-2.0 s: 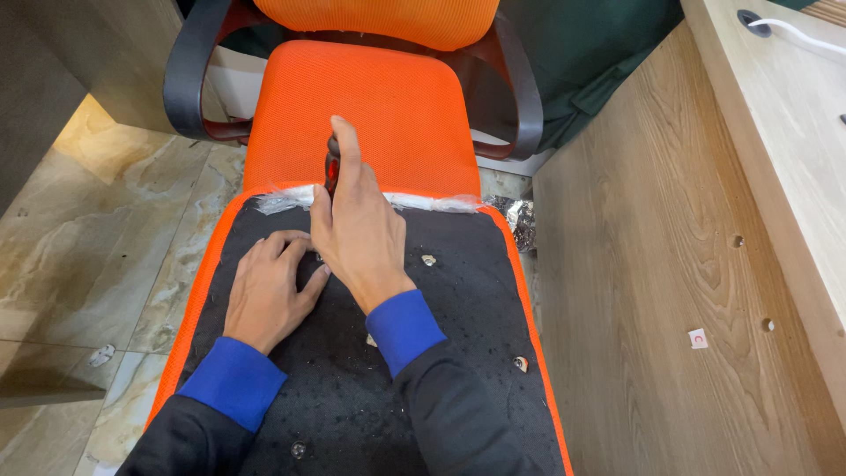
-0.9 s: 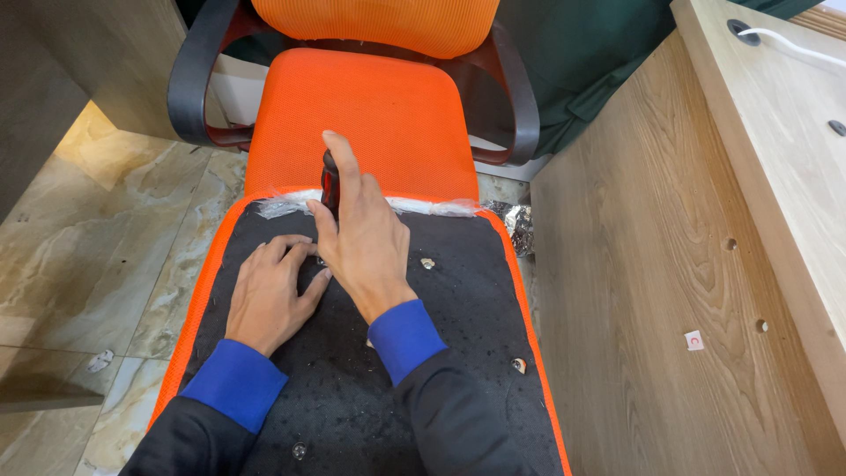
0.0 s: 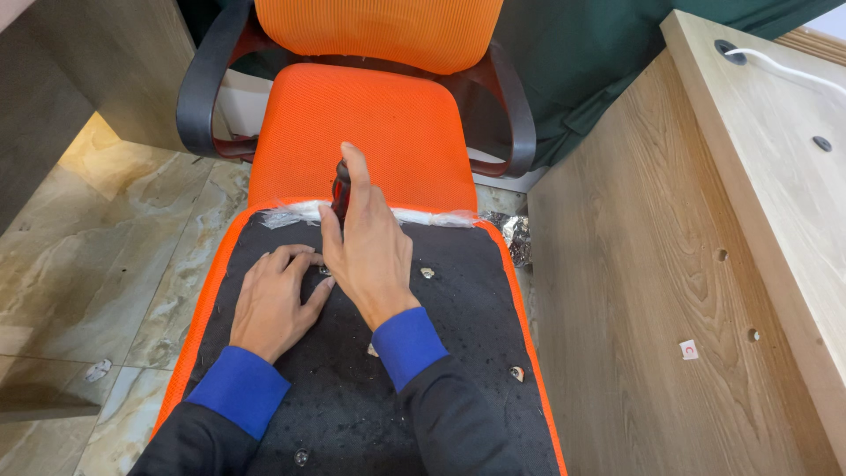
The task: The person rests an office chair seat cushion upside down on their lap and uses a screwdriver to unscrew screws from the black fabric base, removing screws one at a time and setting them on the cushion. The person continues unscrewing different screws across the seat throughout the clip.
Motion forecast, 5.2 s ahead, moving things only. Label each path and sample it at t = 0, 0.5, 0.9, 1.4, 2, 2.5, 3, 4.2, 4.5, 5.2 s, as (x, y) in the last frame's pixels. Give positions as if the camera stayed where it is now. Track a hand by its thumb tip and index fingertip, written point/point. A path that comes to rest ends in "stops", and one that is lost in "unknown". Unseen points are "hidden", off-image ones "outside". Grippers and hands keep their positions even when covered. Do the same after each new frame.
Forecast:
red and black screwdriver: (340, 201) (344, 197) (349, 199) (350, 202) (338, 205) (342, 208) (335, 208) (407, 247) (405, 252) (429, 253)
right hand: (325, 213)/(356, 147) (332, 218)/(367, 139) (336, 218)/(369, 141) (330, 219)/(370, 143) (321, 223)/(348, 151) (321, 222)/(355, 152) (315, 224)/(345, 154) (390, 248)/(458, 222) (393, 252)/(450, 223) (420, 248)/(480, 234)

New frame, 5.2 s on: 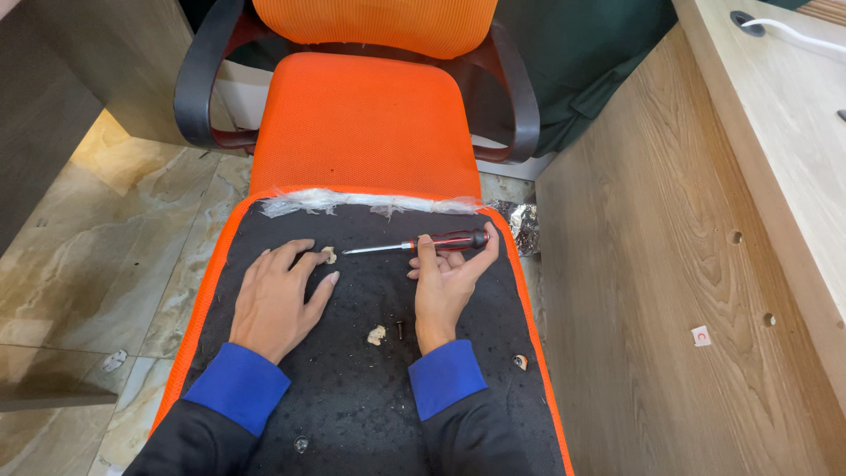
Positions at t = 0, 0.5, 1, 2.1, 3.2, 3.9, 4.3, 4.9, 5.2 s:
red and black screwdriver: (434, 243) (461, 242) (504, 253) (494, 248) (475, 210) (507, 255) (534, 258) (517, 265) (508, 281)
left hand: (332, 277)/(322, 255) (331, 277)/(325, 252) (361, 282)/(354, 254) (418, 293)/(414, 259) (418, 295)/(414, 261) (417, 293)/(411, 261) (420, 297)/(410, 265) (417, 325)/(408, 293) (412, 337)/(403, 306)
right hand: (424, 239)/(486, 223) (450, 240)/(519, 229) (491, 245)/(572, 241) (478, 241)/(553, 219) (460, 214)/(500, 160) (520, 246)/(571, 239) (582, 274)/(564, 260) (534, 262)/(567, 253) (526, 275)/(563, 262)

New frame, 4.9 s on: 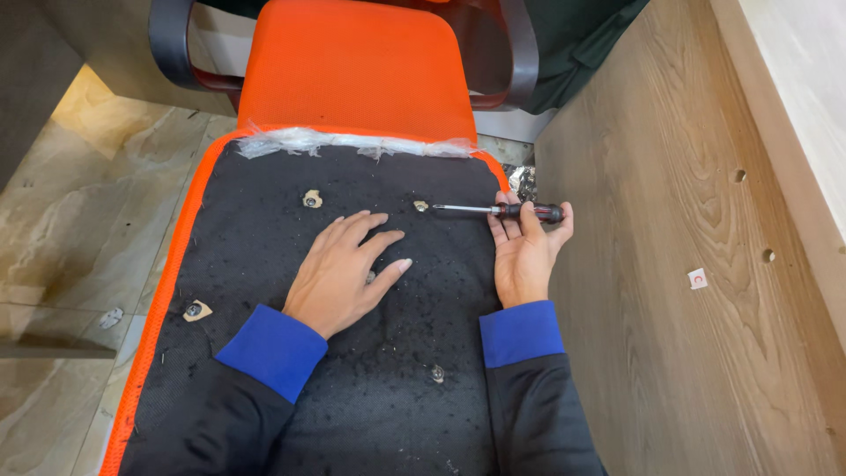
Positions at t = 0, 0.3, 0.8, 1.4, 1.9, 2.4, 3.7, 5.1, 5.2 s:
red and black screwdriver: (512, 212) (501, 227) (491, 239) (480, 271) (499, 338) (561, 401) (506, 321) (488, 336) (479, 335)
orange seat cushion with black fabric base: (352, 297) (349, 308) (337, 333) (336, 323) (347, 356) (342, 359) (344, 341) (335, 344) (336, 346)
left hand: (403, 267)/(395, 236) (398, 280)/(389, 250) (378, 304)/(375, 290) (366, 305)/(364, 285) (416, 446)/(414, 384) (411, 459)/(419, 400) (410, 437)/(424, 379) (404, 436)/(420, 374) (403, 436)/(419, 374)
right hand: (528, 207)/(564, 199) (519, 220)/(560, 207) (506, 232)/(556, 219) (496, 263)/(554, 243) (508, 332)/(571, 289) (546, 385)/(670, 367) (469, 340)/(464, 311) (503, 363)/(456, 308) (485, 363)/(439, 320)

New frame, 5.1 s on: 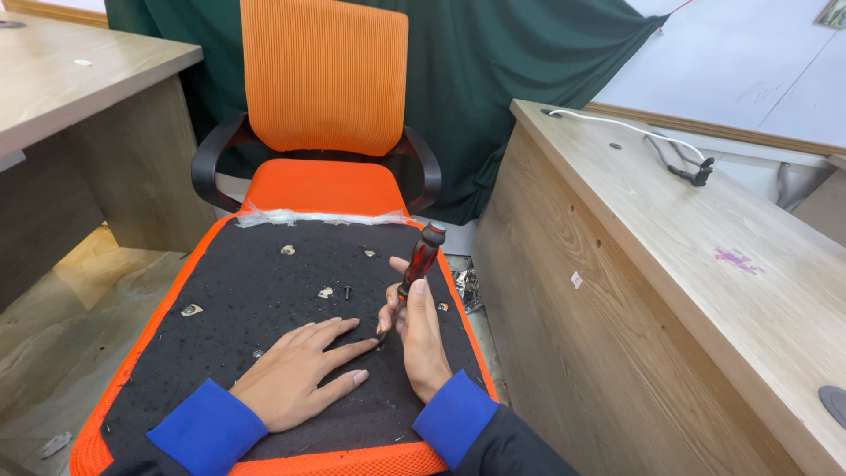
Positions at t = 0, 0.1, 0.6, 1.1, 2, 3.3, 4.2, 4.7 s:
red and black screwdriver: (414, 275) (408, 274) (420, 271) (434, 277) (434, 281) (423, 275) (432, 277) (440, 278)
right hand: (423, 283)/(393, 266) (411, 282)/(383, 276) (427, 282)/(394, 272) (445, 286)/(411, 272) (420, 291)/(403, 281) (420, 289)/(400, 277) (434, 291)/(411, 273) (435, 290)/(414, 270)

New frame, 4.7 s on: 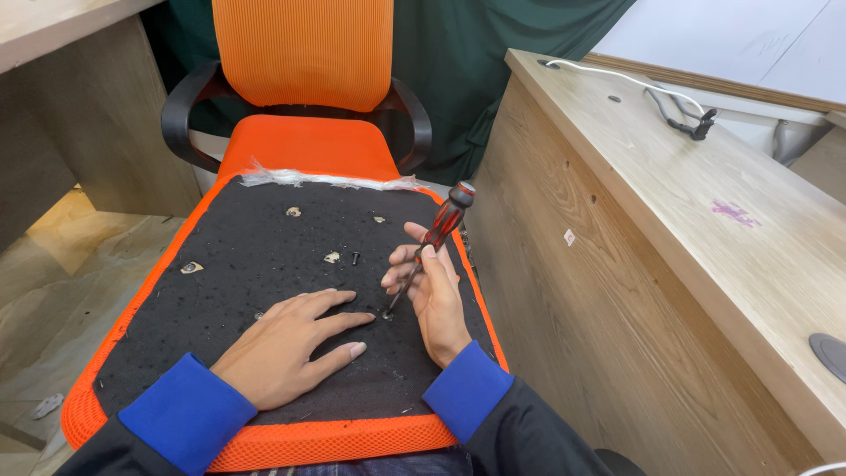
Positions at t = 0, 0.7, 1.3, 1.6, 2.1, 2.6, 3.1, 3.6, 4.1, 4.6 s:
red and black screwdriver: (436, 237) (416, 233) (430, 243) (460, 246) (490, 247) (482, 270) (478, 271) (489, 217) (459, 236) (444, 242)
left hand: (357, 352)/(369, 318) (356, 351)/(368, 318) (357, 353)/(368, 317) (358, 352)/(369, 314) (277, 297)/(253, 259) (207, 270)/(175, 267) (210, 278)/(180, 254) (219, 283)/(198, 243) (367, 382)/(371, 326) (371, 365)/(385, 320)
right hand: (432, 249)/(409, 229) (407, 250)/(396, 237) (407, 250)/(407, 247) (449, 240)/(432, 244) (480, 238)/(467, 259) (474, 257)/(465, 283) (464, 274)/(469, 295) (490, 223)/(468, 230) (463, 237)/(441, 228) (442, 244)/(424, 237)

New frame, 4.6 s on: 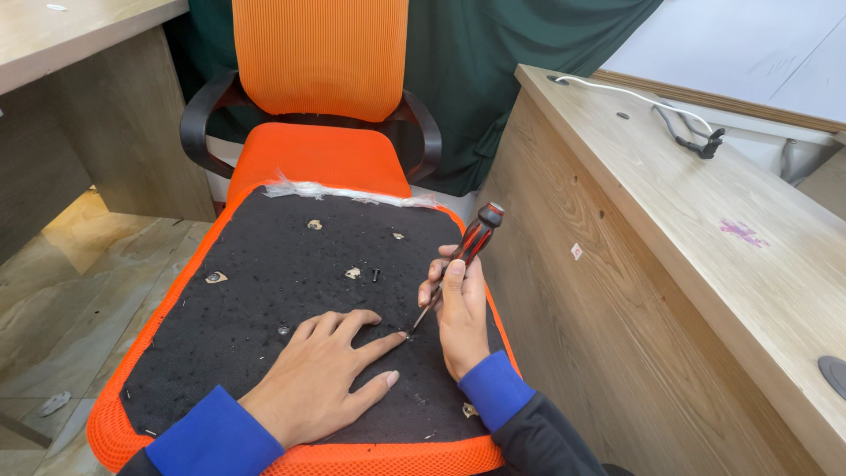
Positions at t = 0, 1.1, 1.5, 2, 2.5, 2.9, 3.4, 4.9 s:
left hand: (389, 381)/(402, 334) (389, 380)/(400, 336) (389, 380)/(400, 335) (388, 380)/(400, 333) (389, 379)/(398, 333) (391, 381)/(396, 334) (388, 380)/(394, 334) (392, 380)/(381, 323)

